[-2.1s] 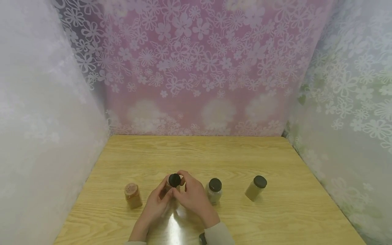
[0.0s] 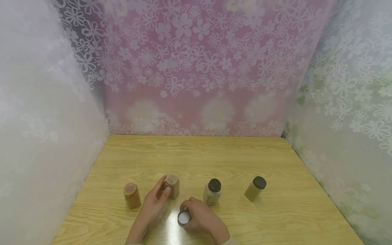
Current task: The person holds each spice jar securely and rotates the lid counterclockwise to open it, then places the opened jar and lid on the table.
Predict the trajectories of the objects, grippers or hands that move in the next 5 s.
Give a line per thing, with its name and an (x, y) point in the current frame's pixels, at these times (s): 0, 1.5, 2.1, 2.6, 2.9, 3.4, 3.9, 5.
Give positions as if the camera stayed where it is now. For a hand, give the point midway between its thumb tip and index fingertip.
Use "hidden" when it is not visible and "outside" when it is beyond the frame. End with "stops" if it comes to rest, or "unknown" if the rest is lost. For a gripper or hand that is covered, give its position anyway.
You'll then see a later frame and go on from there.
left hand: (172, 180) (213, 183) (216, 187) stops
right hand: (188, 218) (216, 184) (219, 186) stops

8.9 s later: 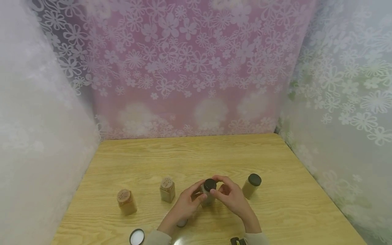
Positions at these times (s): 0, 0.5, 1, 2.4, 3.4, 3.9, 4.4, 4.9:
black jar lid with white liner: (210, 184) (210, 184) (209, 184) (209, 187) (215, 189) (220, 197) (220, 209) (219, 214)
right hand: (216, 185) (213, 184) (212, 184) (209, 187) (216, 188) (221, 196) (222, 208) (222, 213)

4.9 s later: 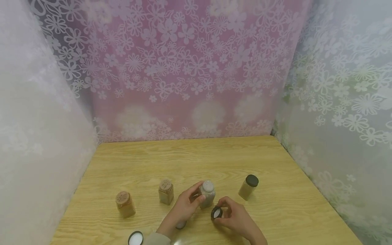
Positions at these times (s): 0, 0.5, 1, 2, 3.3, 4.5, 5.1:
left hand: (209, 188) (208, 188) (209, 188) (251, 188) (252, 183) (255, 183) (257, 183)
right hand: (220, 213) (220, 215) (220, 218) (256, 176) (256, 178) (261, 179) (264, 178)

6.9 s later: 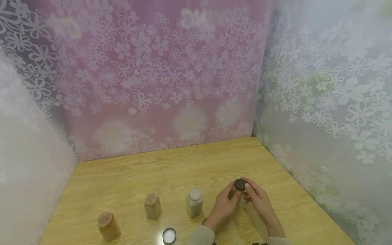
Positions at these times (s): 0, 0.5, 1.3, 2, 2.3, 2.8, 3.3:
right hand: (247, 181) (244, 181) (244, 182) (242, 181) (246, 183) (239, 180) (243, 183)

